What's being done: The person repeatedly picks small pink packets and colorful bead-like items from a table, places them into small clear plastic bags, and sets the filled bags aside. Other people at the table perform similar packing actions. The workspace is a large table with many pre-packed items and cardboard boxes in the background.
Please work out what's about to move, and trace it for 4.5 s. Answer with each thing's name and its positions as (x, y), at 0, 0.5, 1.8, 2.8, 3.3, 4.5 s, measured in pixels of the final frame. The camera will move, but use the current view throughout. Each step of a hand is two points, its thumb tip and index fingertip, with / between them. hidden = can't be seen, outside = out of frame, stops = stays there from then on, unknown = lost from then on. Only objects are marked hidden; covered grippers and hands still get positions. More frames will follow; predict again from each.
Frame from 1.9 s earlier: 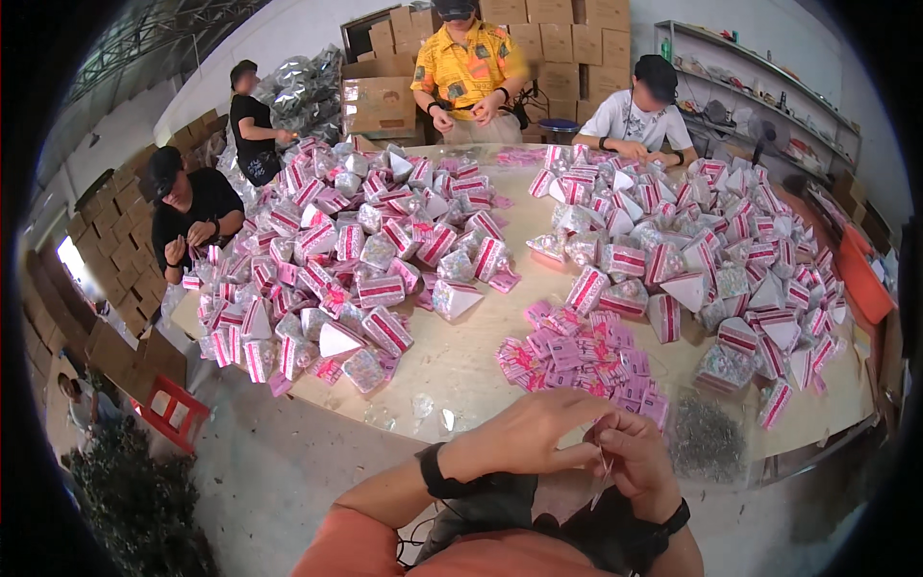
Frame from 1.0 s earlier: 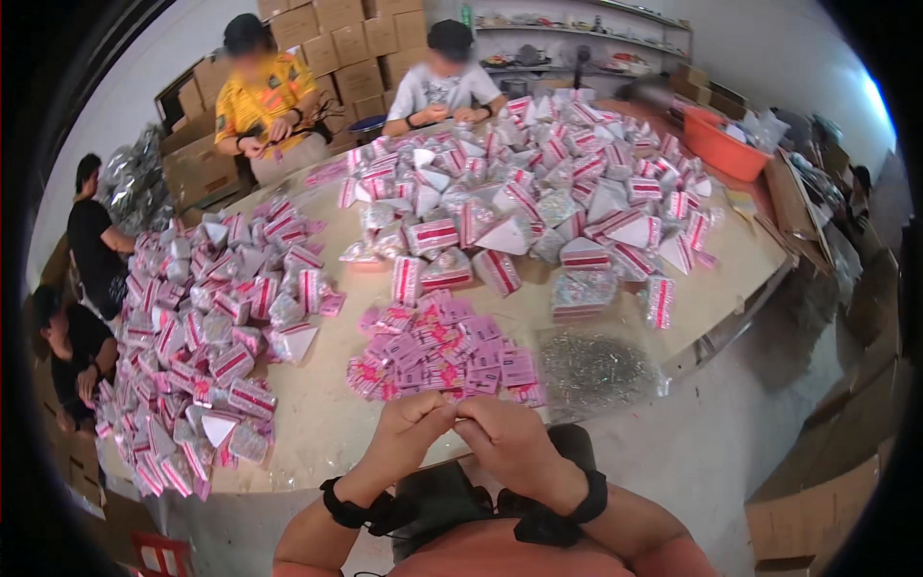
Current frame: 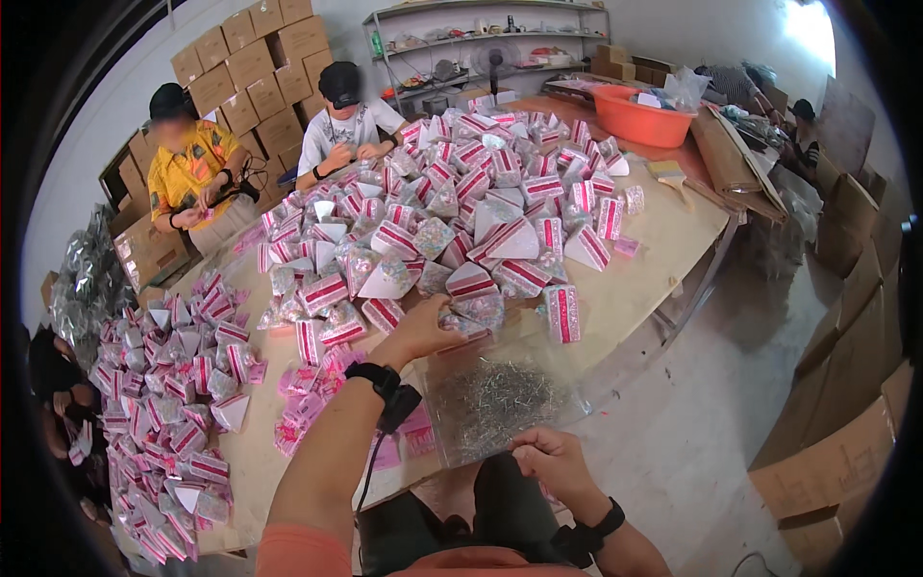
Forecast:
wrapped glittery cake-slice ornament: (470, 316) (328, 329) (233, 470) (224, 471) (226, 478) (246, 463)
left hand: (463, 338)/(448, 298) (304, 332)/(334, 323) (241, 486)/(245, 454) (253, 485)/(230, 459) (262, 488)/(220, 468) (276, 495)/(255, 455)
right hand: (516, 451)/(511, 449) (513, 438)/(506, 435) (261, 479)/(253, 472) (257, 490)/(251, 478) (264, 493)/(260, 479) (259, 475)/(264, 471)

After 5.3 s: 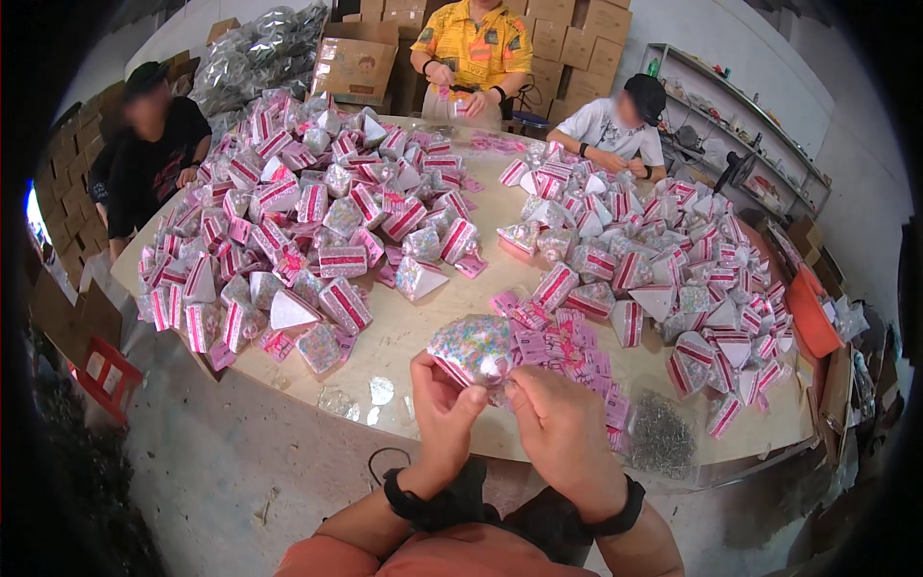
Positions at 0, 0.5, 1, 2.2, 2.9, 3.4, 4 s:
left hand: (485, 390)/(447, 341) (486, 380)/(446, 337) (492, 386)/(433, 338) (492, 370)/(452, 331) (432, 318)/(432, 299) (484, 393)/(485, 372) (479, 400)/(485, 378)
right hand: (513, 391)/(520, 387) (517, 381)/(515, 373) (521, 381)/(519, 375) (510, 370)/(510, 339) (559, 464)/(551, 455) (658, 449)/(660, 443) (655, 443)/(657, 435)

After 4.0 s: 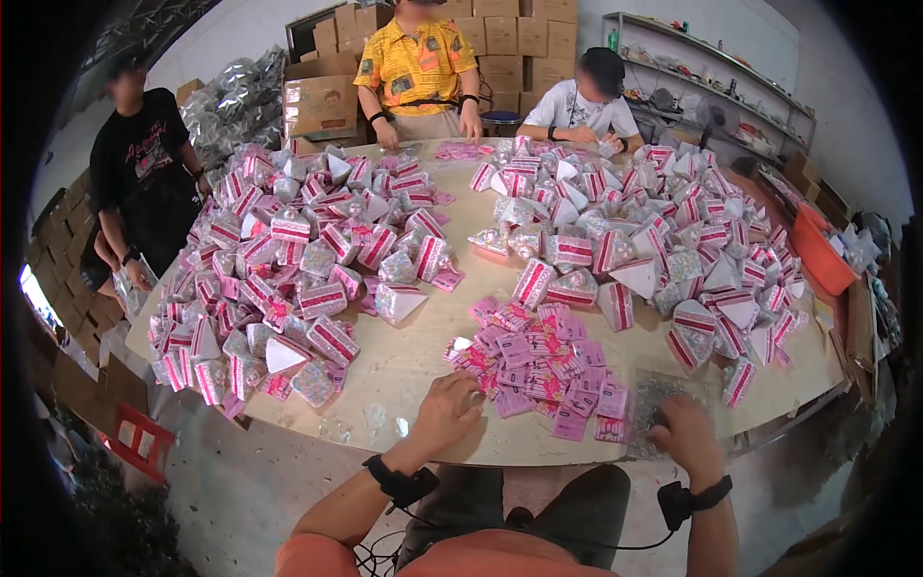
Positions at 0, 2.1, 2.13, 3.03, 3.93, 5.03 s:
pink paper hang tag: hidden hidden hidden (525, 396) (535, 430) (563, 450)
left hand: (474, 410)/(477, 387) (515, 320)/(504, 288) (515, 317)/(505, 286) (537, 397)/(548, 363) (542, 434)/(555, 399) (556, 427)/(558, 413)
right hand: (665, 425)/(666, 417) (695, 398)/(697, 395) (697, 396)/(699, 393) (640, 385)/(642, 383) (605, 388)/(603, 385) (573, 409)/(574, 407)

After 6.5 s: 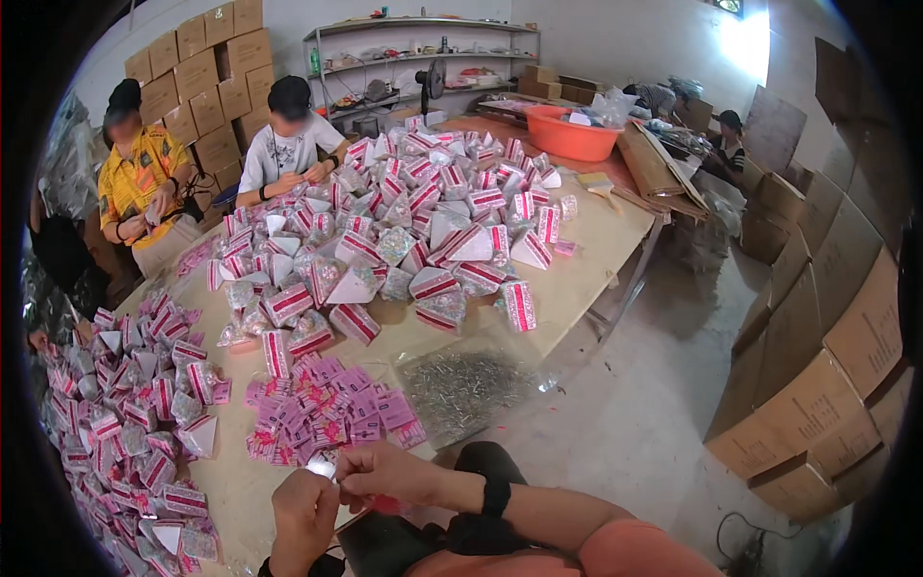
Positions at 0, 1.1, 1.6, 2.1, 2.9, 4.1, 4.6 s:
wrapped glittery cake-slice ornament: (438, 299) (438, 299) (440, 287) (375, 306) (285, 465) (263, 468) (256, 472)
pink paper hang tag: (381, 503) hidden (520, 451) (519, 445) (465, 484) hidden hidden
left hand: (337, 492)/(330, 489) (431, 312)/(412, 303) (466, 313)/(430, 294) (346, 306)/(378, 305) (242, 479)/(282, 436) (280, 485)/(265, 448) (269, 488)/(269, 448)
right hand: (344, 485)/(342, 485) (478, 447)/(469, 445) (506, 429)/(499, 428) (509, 421)/(501, 420) (446, 463)/(438, 462) (325, 493)/(313, 474) (306, 492)/(297, 480)

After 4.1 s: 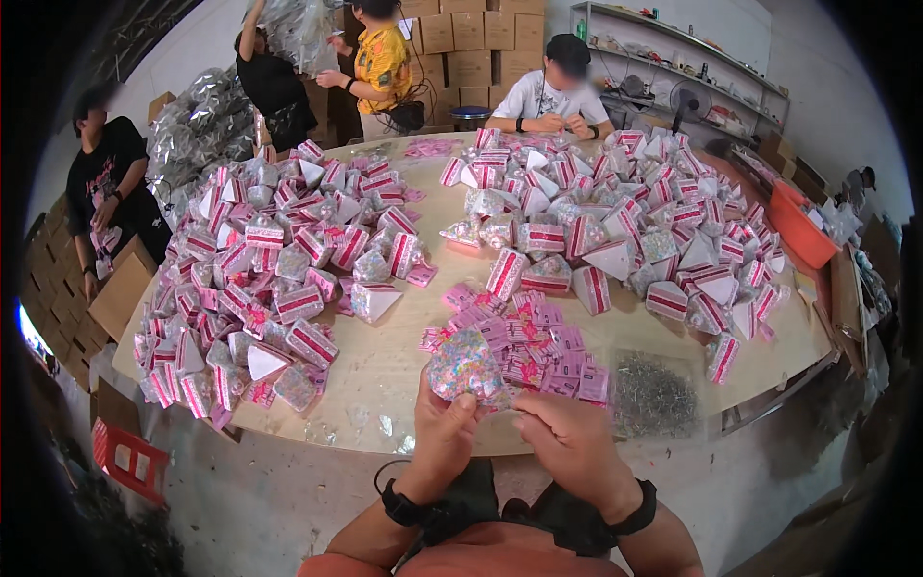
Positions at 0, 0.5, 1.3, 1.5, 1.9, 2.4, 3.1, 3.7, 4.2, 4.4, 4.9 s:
wrapped glittery cake-slice ornament: (466, 369) (462, 370) (450, 370) (451, 370) (448, 372) (443, 376) (443, 377) (443, 380) (458, 378) (424, 379) (449, 372)
left hand: (469, 393)/(459, 350) (459, 390)/(469, 352) (458, 398)/(445, 355) (458, 400)/(448, 355) (471, 405)/(435, 358) (470, 408)/(429, 361) (470, 411)/(428, 363) (479, 411)/(418, 362) (481, 405)/(428, 358) (440, 402)/(389, 361) (464, 397)/(414, 349)
right hand: (520, 424)/(517, 400) (508, 415)/(503, 399) (499, 410)/(495, 397) (500, 408)/(498, 397) (505, 410)/(503, 403) (501, 407)/(493, 403) (501, 410)/(493, 406) (500, 401)/(495, 394) (505, 398)/(504, 397) (476, 395)/(475, 392) (487, 393)/(491, 391)

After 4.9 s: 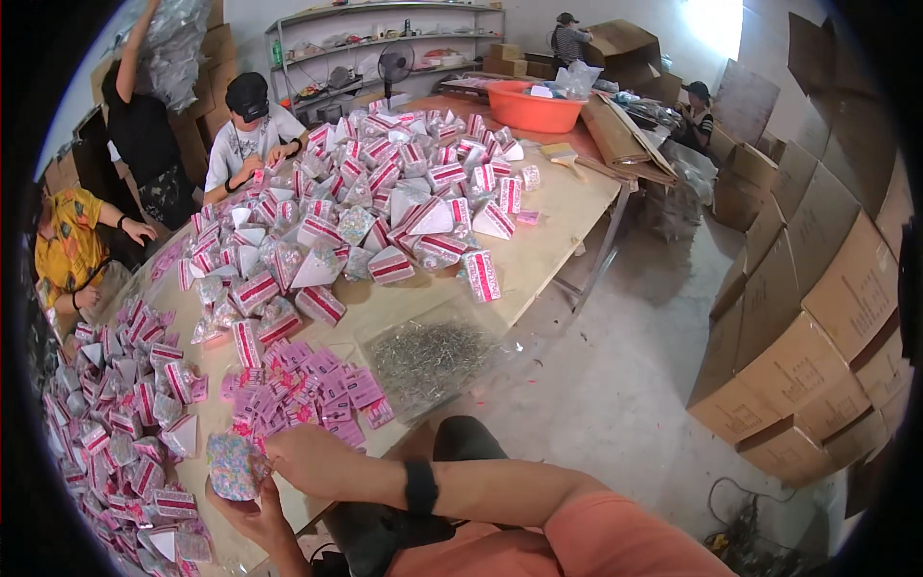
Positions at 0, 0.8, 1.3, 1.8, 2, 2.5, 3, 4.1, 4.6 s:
wrapped glittery cake-slice ornament: (236, 466) (240, 460) (256, 458) (255, 461) (261, 460) (256, 461) (259, 459) (241, 461) (220, 470)
pink paper hang tag: hidden hidden hidden (357, 481) hidden hidden hidden (308, 479) (283, 479)
left hand: (265, 476)/(214, 462) (270, 472)/(222, 455) (290, 471)/(242, 453) (289, 473)/(242, 457) (296, 473)/(244, 458) (292, 474)/(245, 456) (288, 471)/(254, 455) (272, 471)/(239, 458) (231, 475)/(217, 470)
right hand: (277, 462)/(282, 457) (283, 456)/(287, 452) (299, 458)/(303, 464) (305, 458)/(305, 465) (311, 457)/(314, 461) (304, 462)/(306, 458) (307, 465)/(306, 462) (271, 465)/(272, 456) (294, 474)/(292, 465)

